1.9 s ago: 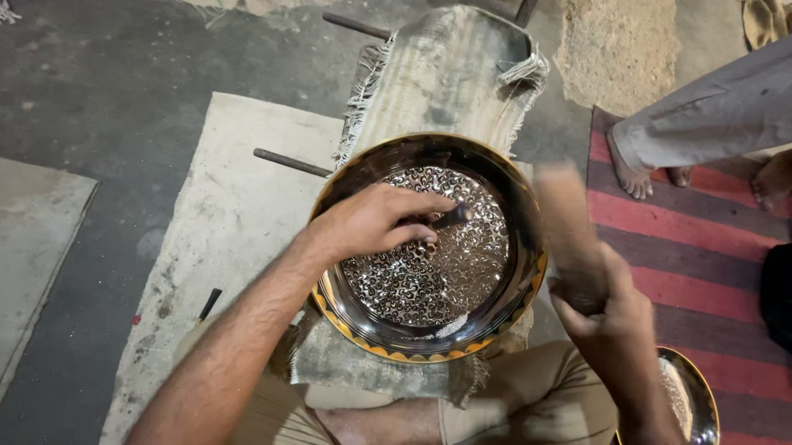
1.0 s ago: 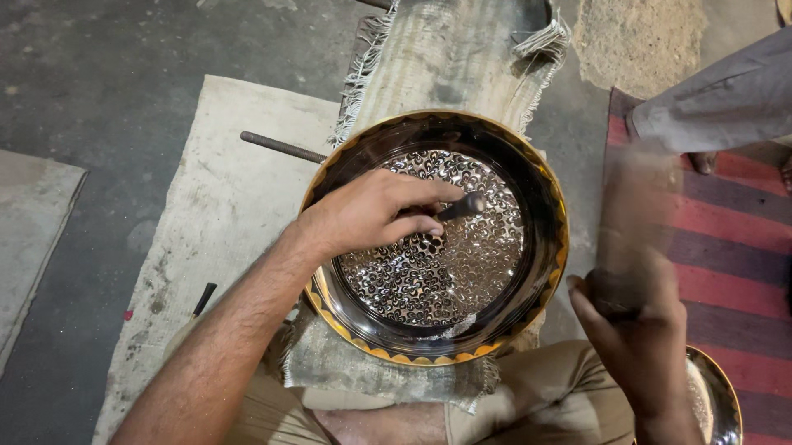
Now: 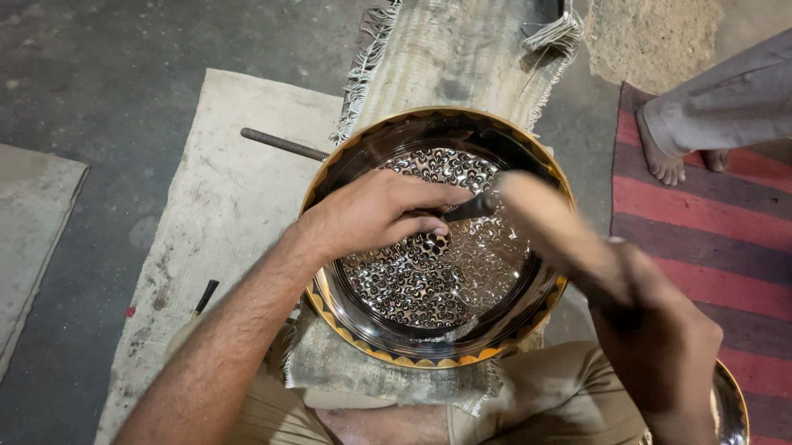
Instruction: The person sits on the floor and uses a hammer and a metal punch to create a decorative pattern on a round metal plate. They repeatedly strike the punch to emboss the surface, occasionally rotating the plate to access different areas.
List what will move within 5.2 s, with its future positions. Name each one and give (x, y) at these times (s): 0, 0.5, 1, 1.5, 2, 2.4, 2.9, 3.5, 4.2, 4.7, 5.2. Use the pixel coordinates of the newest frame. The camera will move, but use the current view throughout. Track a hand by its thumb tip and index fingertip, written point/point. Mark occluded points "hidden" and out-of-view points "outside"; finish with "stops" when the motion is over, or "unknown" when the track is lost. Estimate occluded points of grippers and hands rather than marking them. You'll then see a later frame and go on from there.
dark metal punch: (468, 210) (477, 198) (372, 266) outside outside outside outside outside outside outside (174, 375)
wooden stick mallet: (569, 247) (676, 247) (556, 283) hidden hidden outside outside hidden outside outside outside
left hand: (447, 234)/(472, 198) (459, 222)/(482, 181) (386, 288)/(379, 239) outside/(245, 437) outside outside outside outside outside outside/(219, 441) (146, 421)/(184, 344)
right hand: (586, 289)/(619, 256) (607, 279)/(651, 243) (601, 374)/(638, 286) unknown

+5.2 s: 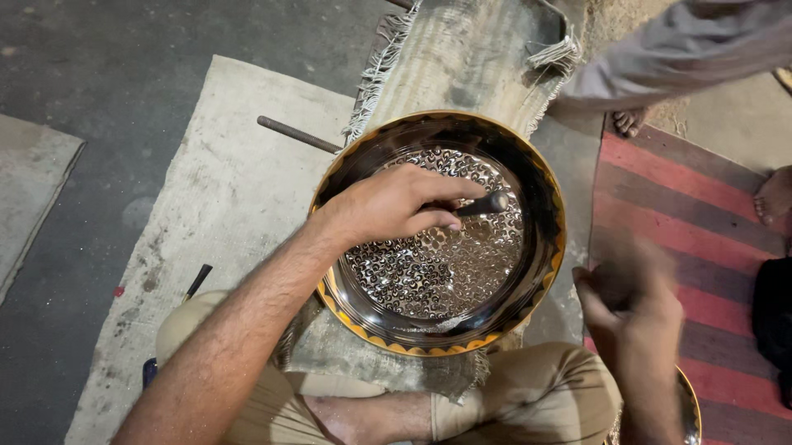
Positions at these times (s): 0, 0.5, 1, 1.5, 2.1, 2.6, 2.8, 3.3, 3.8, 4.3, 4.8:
round black metal plate with yellow rim: (437, 234) (437, 234) (437, 234) (437, 234) (437, 234) (437, 234) (498, 298) (576, 406) (582, 386) (520, 323) (520, 323)
dark metal punch: (480, 206) (469, 217) (481, 234) (492, 240) (535, 244) (608, 288) (596, 293) outside outside outside outside
wooden stick mallet: (622, 266) (609, 241) (568, 263) (650, 295) (621, 285) (691, 329) (769, 373) outside outside outside outside
left hand: (460, 229)/(486, 193) (445, 236)/(476, 201) (453, 256)/(487, 220) (465, 262)/(500, 225) (508, 271)/(541, 231) (587, 316)/(619, 263) (600, 342)/(618, 277) outside outside outside outside/(734, 438)
right hand: (580, 281)/(627, 240) (560, 285)/(605, 251) (580, 311)/(629, 274) (597, 321)/(628, 298) (652, 341)/(691, 301) (718, 397)/(763, 358) (718, 442)/(755, 390) outside outside outside outside

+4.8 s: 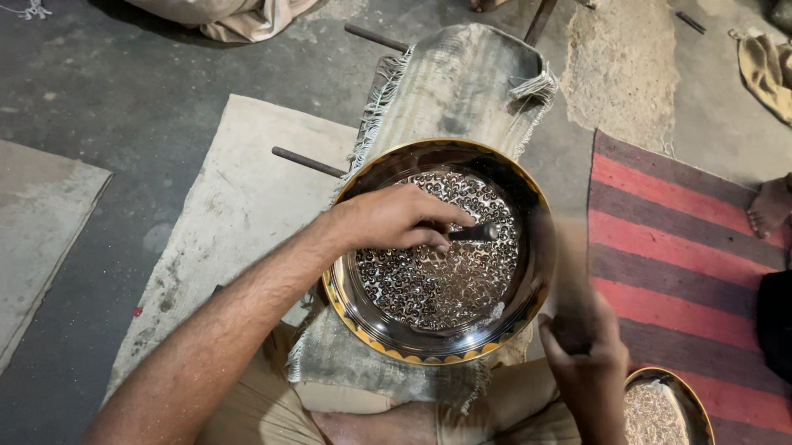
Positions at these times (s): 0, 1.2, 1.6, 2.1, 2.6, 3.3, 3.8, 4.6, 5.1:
round black metal plate with yellow rim: (439, 252) (439, 252) (439, 252) (439, 252) (470, 255) (436, 253) stops
dark metal punch: (471, 234) (473, 227) (486, 230) (501, 241) (511, 231) (463, 213) (464, 219) (468, 215) (465, 209)
wooden stick mallet: (573, 282) (564, 283) (576, 274) (566, 280) (610, 227) (517, 239) (541, 249) (523, 255) (534, 249)
left hand: (447, 250)/(475, 225) (449, 237)/(477, 218) (463, 243)/(491, 222) (478, 254)/(502, 233) (495, 253)/(512, 219) (449, 228)/(468, 204) (450, 235)/(468, 211) (451, 233)/(475, 208) (446, 224)/(469, 202)
right hand: (543, 322)/(574, 297) (540, 314)/(567, 281) (562, 317)/(593, 288) (565, 322)/(593, 292) (580, 274)/(612, 247) (526, 274)/(553, 255) (526, 281)/(546, 250) (533, 293)/(559, 263) (532, 288)/(554, 257)

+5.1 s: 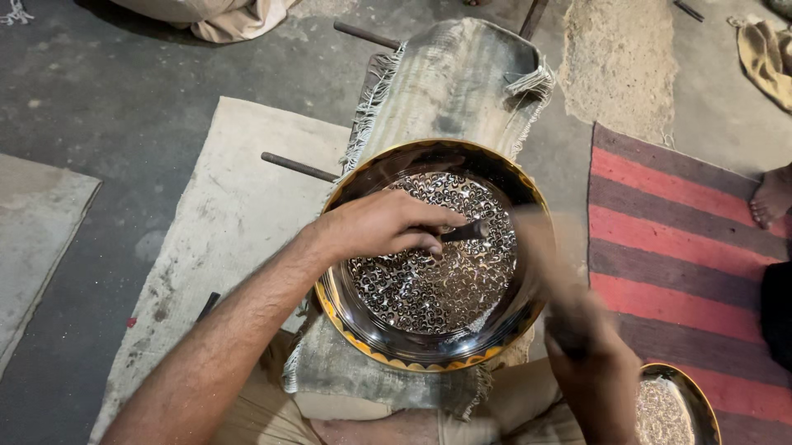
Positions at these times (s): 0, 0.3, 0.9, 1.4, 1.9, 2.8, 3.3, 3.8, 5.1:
dark metal punch: (463, 232) (479, 238) (497, 241) (505, 274) (529, 312) (530, 303) (525, 290) (517, 293) (559, 298)
wooden stick mallet: (552, 278) (608, 299) (626, 291) (607, 344) (703, 318) (675, 319) (635, 319) (613, 325) (645, 324)
left hand: (439, 253)/(468, 224) (456, 259)/(484, 229) (473, 261)/(502, 231) (496, 305)/(500, 256) (524, 347)/(524, 290) (515, 335)/(523, 287) (512, 318)/(518, 273) (504, 314)/(517, 272) (547, 331)/(558, 280)
right hand: (551, 328)/(579, 290) (571, 332)/(607, 301) (578, 331)/(614, 297) (630, 405)/(658, 347) (696, 396)/(734, 343) (684, 410)/(714, 334) (675, 391)/(706, 321) (668, 392)/(702, 326) (692, 394)/(719, 333)

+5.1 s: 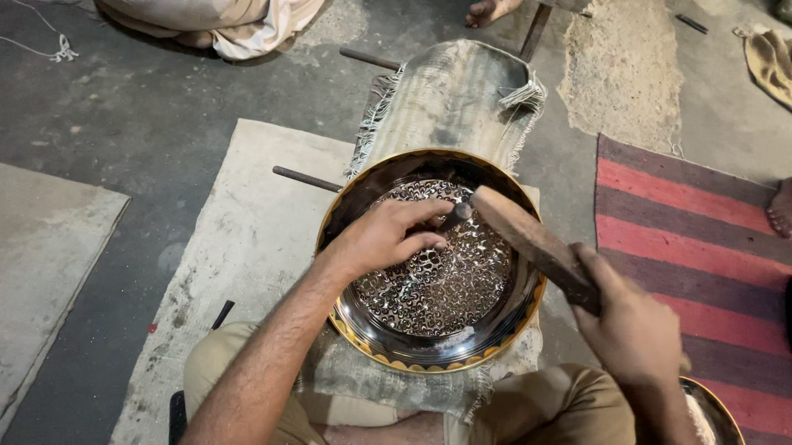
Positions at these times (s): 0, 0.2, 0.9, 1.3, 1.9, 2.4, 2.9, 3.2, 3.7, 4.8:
dark metal punch: (454, 219) (453, 208) (474, 226) (468, 226) (440, 217) (452, 216) (468, 213) (468, 214) (455, 217) (447, 241)
wooden stick mallet: (536, 248) (638, 201) (618, 234) (610, 234) (530, 241) (564, 237) (612, 231) (584, 231) (588, 227) (680, 211)
left hand: (445, 244)/(454, 206) (446, 234)/(454, 196) (463, 253)/(474, 216) (456, 253)/(470, 212) (425, 243)/(440, 203) (439, 240)/(454, 202) (453, 236)/(470, 198) (454, 237)/(470, 199) (460, 254)/(454, 207) (447, 271)/(450, 222)
right hand: (570, 300)/(587, 249) (572, 266)/(609, 239) (605, 295)/(633, 258) (611, 305)/(632, 258) (571, 291)/(594, 254) (583, 294)/(596, 255) (581, 285)/(599, 255) (583, 279)/(608, 246) (578, 281)/(608, 252) (587, 288)/(616, 261)

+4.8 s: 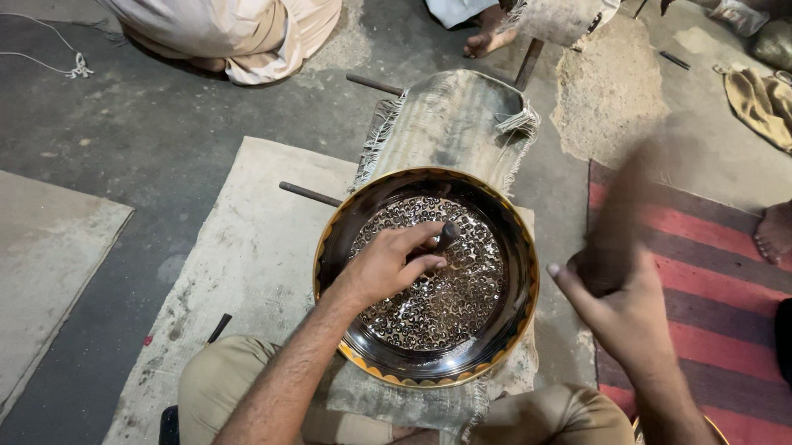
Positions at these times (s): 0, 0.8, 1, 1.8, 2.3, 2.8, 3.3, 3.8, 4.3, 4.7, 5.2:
dark metal punch: (444, 239) (434, 239) (433, 233) (423, 224) (413, 223) (370, 186) (388, 186) (374, 169) stops
wooden stick mallet: (625, 213) (526, 232) (515, 234) (493, 235) (529, 228) (535, 268) (486, 273) (472, 245) (461, 231) (444, 236) (460, 242)
left hand: (444, 262)/(447, 223) (432, 261)/(434, 224) (433, 256)/(434, 221) (417, 242)/(424, 211) (410, 244)/(415, 211) (375, 219)/(381, 183) (368, 200)/(394, 180) (354, 178)/(379, 163) (346, 177)/(372, 165) stops
right hand: (557, 275)/(580, 254) (547, 295)/(551, 252) (542, 286)/(548, 241) (531, 273)/(547, 237) (534, 275)/(554, 235) (520, 323)/(548, 279) (427, 312)/(460, 281) (435, 264)/(465, 248) (423, 245)/(444, 242) (431, 256)/(429, 238) (429, 255)/(443, 244)

